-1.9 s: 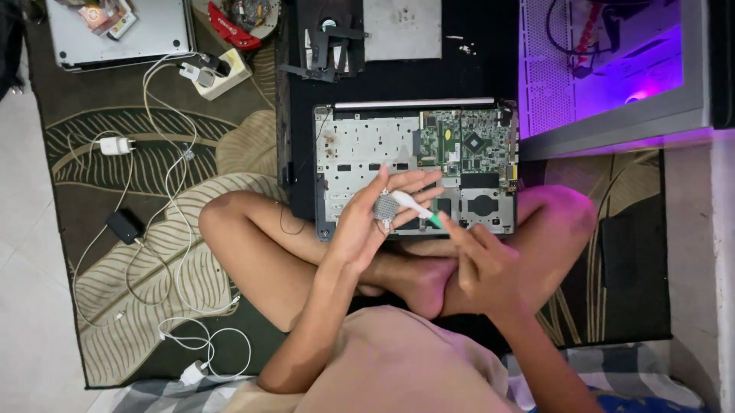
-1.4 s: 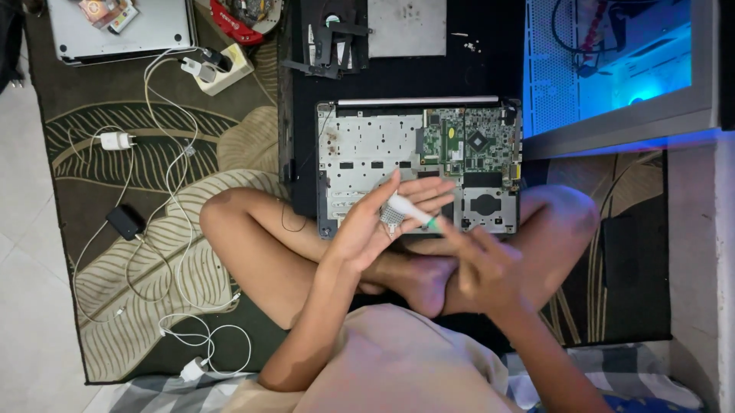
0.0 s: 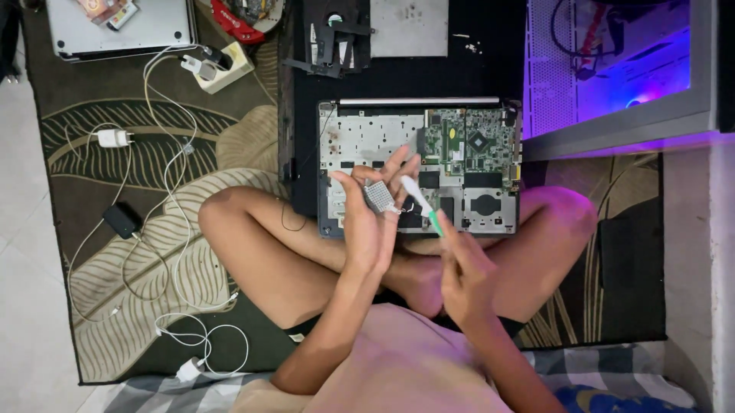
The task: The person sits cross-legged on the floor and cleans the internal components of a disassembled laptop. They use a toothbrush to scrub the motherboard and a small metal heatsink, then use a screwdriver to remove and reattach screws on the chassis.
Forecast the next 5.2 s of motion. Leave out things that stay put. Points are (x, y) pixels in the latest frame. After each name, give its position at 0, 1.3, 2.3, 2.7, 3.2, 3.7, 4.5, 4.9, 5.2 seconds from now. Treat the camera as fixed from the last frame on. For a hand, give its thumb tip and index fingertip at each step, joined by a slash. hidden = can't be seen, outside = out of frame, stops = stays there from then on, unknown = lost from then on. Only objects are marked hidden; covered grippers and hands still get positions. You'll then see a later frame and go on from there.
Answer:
green and white toothbrush: (435, 220) (498, 181) (510, 155) (501, 179) (528, 183) (503, 204) (471, 207) (454, 208) (454, 208)
small silver heatsink: (379, 196) (327, 219) (339, 191) (338, 185) (338, 185) (332, 187) (453, 192) (477, 146) (475, 145)
left hand: (331, 173)/(375, 178) (309, 193)/(335, 197) (348, 171)/(362, 153) (353, 170)/(350, 160) (354, 172)/(344, 175) (350, 169)/(341, 172) (465, 188)/(467, 166) (473, 182)/(474, 147) (472, 191)/(470, 147)
right hand: (448, 247)/(435, 216) (516, 212)/(504, 192) (530, 183)/(515, 152) (521, 209)/(504, 184) (549, 212)/(533, 179) (516, 227)/(512, 203) (463, 200)/(468, 183) (485, 145)/(490, 130) (485, 145)/(491, 129)

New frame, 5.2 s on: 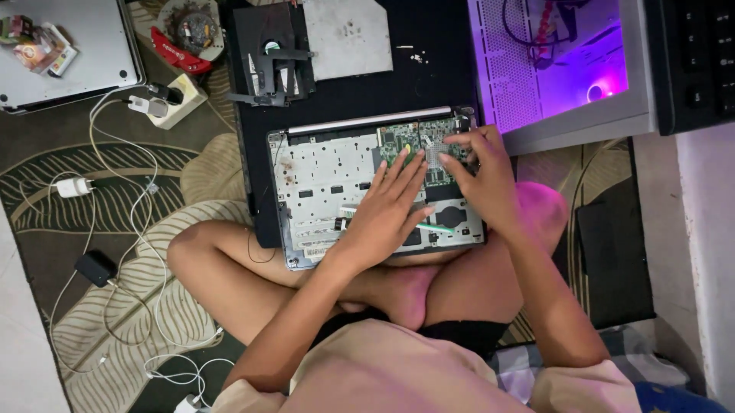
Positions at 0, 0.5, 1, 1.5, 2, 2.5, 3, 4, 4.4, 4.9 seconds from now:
black and white screwdriver: (341, 224) (341, 224) (336, 231) (331, 238) (466, 103) (453, 53) (465, 87) (461, 333) (457, 318) (467, 310)
left hand: (432, 207)/(426, 163) (434, 209)/(424, 163) (411, 193)/(416, 161) (308, 194)/(320, 194) (325, 203)/(308, 199) (316, 203)/(314, 194) (302, 199)/(311, 183) (401, 271)/(407, 259) stops
right hand: (443, 157)/(446, 141) (442, 153)/(444, 141) (448, 163)/(450, 148) (349, 234)/(353, 215) (464, 97)/(488, 84) (449, 58)/(469, 46) (469, 87)/(531, 57) (471, 297)/(565, 308) (475, 290)/(560, 282) (481, 281)/(581, 281)

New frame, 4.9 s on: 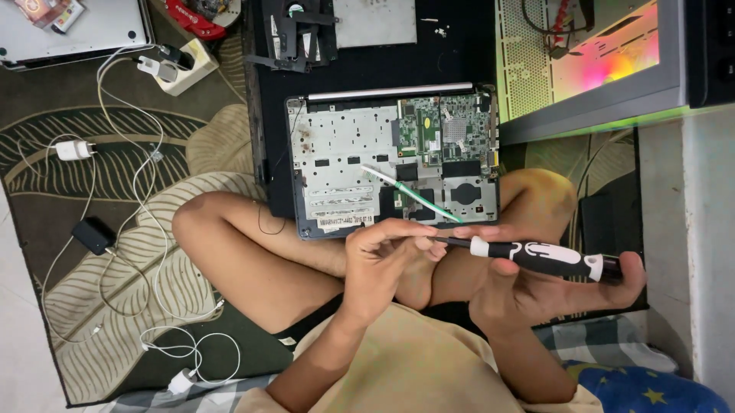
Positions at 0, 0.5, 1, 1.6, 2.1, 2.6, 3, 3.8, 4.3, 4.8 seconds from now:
black and white screwdriver: (531, 256) (528, 254) (550, 157) (510, 140) (499, 144) (494, 144) (499, 142) stops
left hand: (425, 242)/(430, 232) (436, 236)/(443, 223) (446, 174)/(451, 150) (459, 174)/(467, 135) stops
right hand: (508, 251)/(616, 250) (495, 264)/(606, 257) (524, 163)/(605, 142) (495, 148)/(550, 119) (477, 153)/(526, 124) (465, 153)/(499, 136) (484, 151)/(531, 119) (483, 155)/(532, 126) (476, 151)/(532, 117) (487, 153)/(532, 119)

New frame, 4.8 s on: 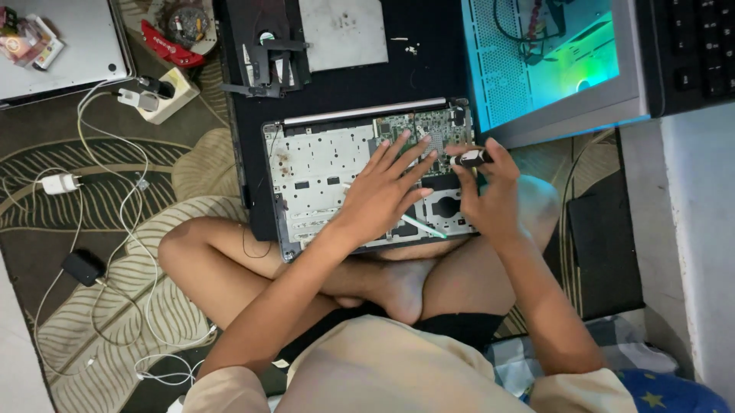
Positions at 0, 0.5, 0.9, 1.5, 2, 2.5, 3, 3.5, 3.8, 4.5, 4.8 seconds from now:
black and white screwdriver: (471, 157) (467, 158) (475, 155) (484, 99) (451, 13) (419, 143) (413, 153) (413, 153) (415, 153) (414, 152) (468, 127)
left hand: (434, 190)/(439, 153) (433, 190)/(438, 153) (432, 191)/(438, 154) (430, 191)/(438, 156) (423, 185)/(431, 155) (375, 192)/(367, 165) (366, 187)/(366, 180) (368, 186)/(365, 178) (364, 188)/(365, 181) (365, 187)/(366, 176) (368, 185)/(364, 173)
right hand: (460, 166)/(498, 133) (460, 167)/(484, 136) (452, 167)/(499, 135) (463, 113)/(480, 100) (432, 31)/outside (400, 155)/(456, 112) (399, 165)/(443, 124) (402, 164)/(451, 123) (403, 164)/(453, 123) (397, 165)/(450, 123) (445, 140)/(511, 102)

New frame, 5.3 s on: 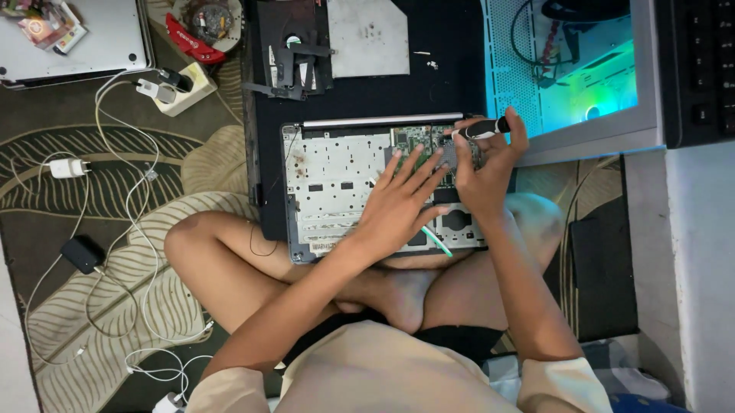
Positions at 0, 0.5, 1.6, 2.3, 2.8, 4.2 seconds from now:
black and white screwdriver: (480, 130) (465, 131) (459, 121) (456, 117) (454, 124) (459, 123)
right hand: (462, 136)/(517, 108) (455, 142)/(496, 112) (439, 133)/(478, 91) (435, 133)/(474, 85) (445, 137)/(476, 99) (442, 137)/(476, 96)

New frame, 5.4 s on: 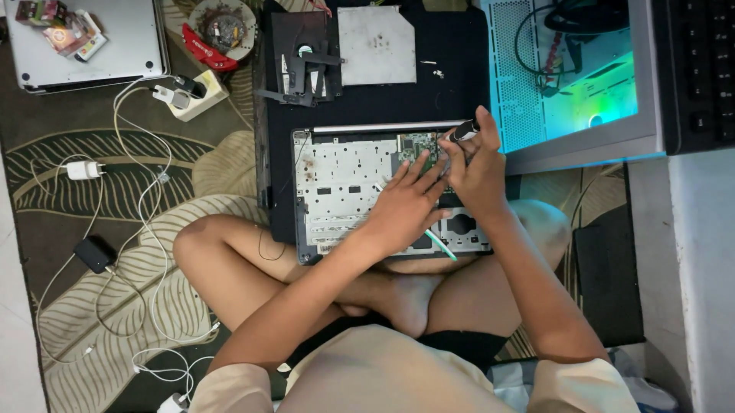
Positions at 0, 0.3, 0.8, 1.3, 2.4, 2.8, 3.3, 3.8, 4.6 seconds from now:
green and white toothbrush: (428, 234) (428, 234) (428, 234) (380, 221) (376, 223) (376, 227) (400, 225) (413, 220) (422, 227)
black and white screwdriver: (463, 132) (463, 132) (411, 97) (349, 119) (354, 123) stops
black L-shaped plastic bracket: (315, 59) (315, 59) (315, 59) (315, 59) (320, 61) (402, 42) (529, 267) (488, 239) (491, 243)
left hand: (448, 210)/(446, 177) (447, 212)/(446, 178) (361, 199)/(360, 194) (370, 210)/(373, 191) (368, 211)/(368, 203) (373, 216)/(369, 205) (386, 223)/(394, 206) (395, 225)/(405, 211) (390, 236)/(406, 225)
right hand: (446, 143)/(485, 107) (445, 143)/(484, 108) (419, 115)/(424, 93) (367, 112)/(364, 105) (333, 59)/(329, 53) (391, 73)/(396, 64) (509, 288)/(502, 283) (476, 268)/(501, 234) (476, 263)/(506, 237)

